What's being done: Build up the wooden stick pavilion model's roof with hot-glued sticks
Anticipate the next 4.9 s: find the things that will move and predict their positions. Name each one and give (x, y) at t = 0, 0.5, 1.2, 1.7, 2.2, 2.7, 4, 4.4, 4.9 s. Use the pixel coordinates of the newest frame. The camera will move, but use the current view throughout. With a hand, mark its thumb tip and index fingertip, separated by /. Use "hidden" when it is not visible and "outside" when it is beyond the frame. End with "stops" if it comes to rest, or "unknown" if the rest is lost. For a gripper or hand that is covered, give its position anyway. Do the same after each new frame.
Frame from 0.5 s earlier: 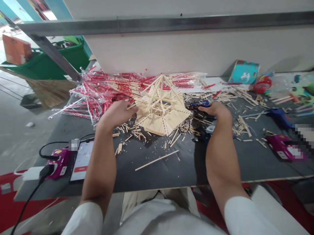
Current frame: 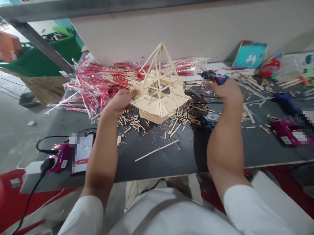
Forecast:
blue hot glue gun with orange trigger: (216, 79) (228, 39) (190, 57) (188, 58) (187, 60) (187, 59) (208, 96) stops
thin wooden rafter stick: hidden hidden hidden hidden hidden hidden (150, 89) (161, 83) (153, 91)
left hand: (139, 91)/(133, 100) (136, 94)/(130, 100) (118, 81)/(121, 89) (123, 86)/(130, 92) (127, 86)/(130, 97) (131, 83)/(136, 86) (148, 90)/(146, 90) (156, 84)/(147, 85) (161, 84)/(149, 87)
right hand: (207, 85)/(214, 88) (212, 63)/(222, 52) (189, 73)/(190, 63) (188, 75)/(189, 66) (188, 77)/(189, 70) (185, 75)/(187, 67) (205, 87)/(216, 90) (169, 87)/(171, 87) (149, 101)/(160, 104)

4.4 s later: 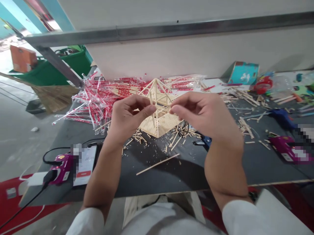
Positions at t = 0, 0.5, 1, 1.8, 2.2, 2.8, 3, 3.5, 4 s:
thin wooden rafter stick: (163, 107) (156, 114) (156, 114) (160, 103) (159, 102) (157, 100) stops
left hand: (159, 108)/(150, 107) (163, 109)/(152, 109) (162, 108)/(157, 110) (159, 123)/(154, 130) (160, 121)/(158, 129) (158, 120)/(155, 129) stops
right hand: (170, 112)/(172, 110) (152, 122)/(162, 124) (155, 119)/(162, 123) (156, 91)/(160, 100) (153, 91)/(158, 102) (151, 98)/(156, 106) stops

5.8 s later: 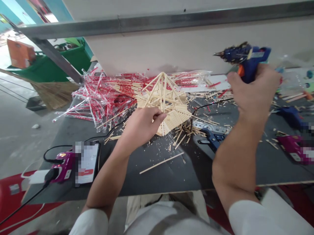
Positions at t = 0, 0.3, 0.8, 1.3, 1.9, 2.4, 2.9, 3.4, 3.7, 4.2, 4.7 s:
blue hot glue gun with orange trigger: (245, 59) (222, 51) (215, 55) (215, 54) (216, 53) (215, 83) (214, 113) stops
right hand: (231, 75)/(236, 72) (211, 72)/(217, 61) (207, 72)/(211, 60) (206, 73)/(212, 60) (202, 74)/(214, 64) unknown

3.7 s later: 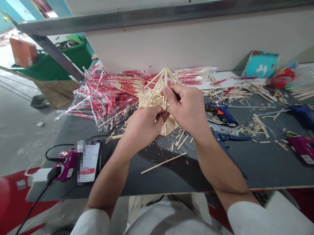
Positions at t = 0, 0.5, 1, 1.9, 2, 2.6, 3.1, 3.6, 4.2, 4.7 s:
left hand: (165, 115)/(161, 123) (165, 115)/(162, 123) (165, 114)/(162, 123) (165, 115)/(161, 124) (165, 115)/(160, 124) (165, 114)/(161, 124) (165, 113)/(160, 122) (156, 108)/(156, 109) (162, 110)/(162, 111) (161, 109)/(162, 112)
right hand: (162, 84)/(163, 100) (162, 83)/(163, 100) (162, 83)/(163, 100) (163, 84)/(163, 101) (163, 84)/(164, 101) (162, 84)/(162, 99) (163, 86)/(167, 102) (173, 103)/(177, 112) (168, 115)/(171, 124) (164, 114)/(171, 124)

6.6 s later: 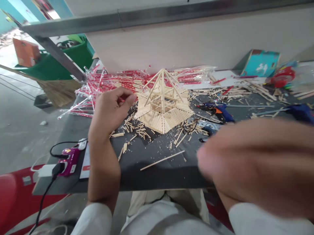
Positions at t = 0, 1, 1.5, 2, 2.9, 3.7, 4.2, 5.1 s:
wooden stick pavilion model: (163, 105) (163, 105) (162, 105) (162, 105) (163, 107) (166, 113) stops
thin wooden rafter stick: (163, 91) (164, 90) (163, 91) (163, 91) (163, 105) hidden hidden hidden
left hand: (134, 98)/(134, 99) (141, 102)/(137, 109) (135, 101)/(133, 104) (138, 102)/(136, 105) (147, 109)/(145, 96) (145, 118)/(146, 98) (145, 118)/(149, 101) (145, 119)/(149, 100)
right hand: (185, 162)/(179, 159) (177, 104)/(180, 100) (235, 79)/(235, 79) unknown

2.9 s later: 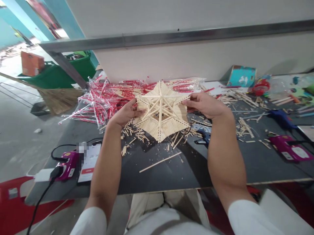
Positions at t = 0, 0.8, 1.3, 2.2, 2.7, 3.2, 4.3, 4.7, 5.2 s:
left hand: (147, 113)/(144, 102) (145, 120)/(146, 103) stops
right hand: (180, 103)/(184, 104) (184, 108)/(189, 110) (185, 110)/(189, 111) (212, 91)/(208, 88) (166, 132)/(166, 126) (170, 125)/(164, 128) (184, 110)/(184, 119) (170, 125)/(163, 125) (169, 123)/(165, 125)

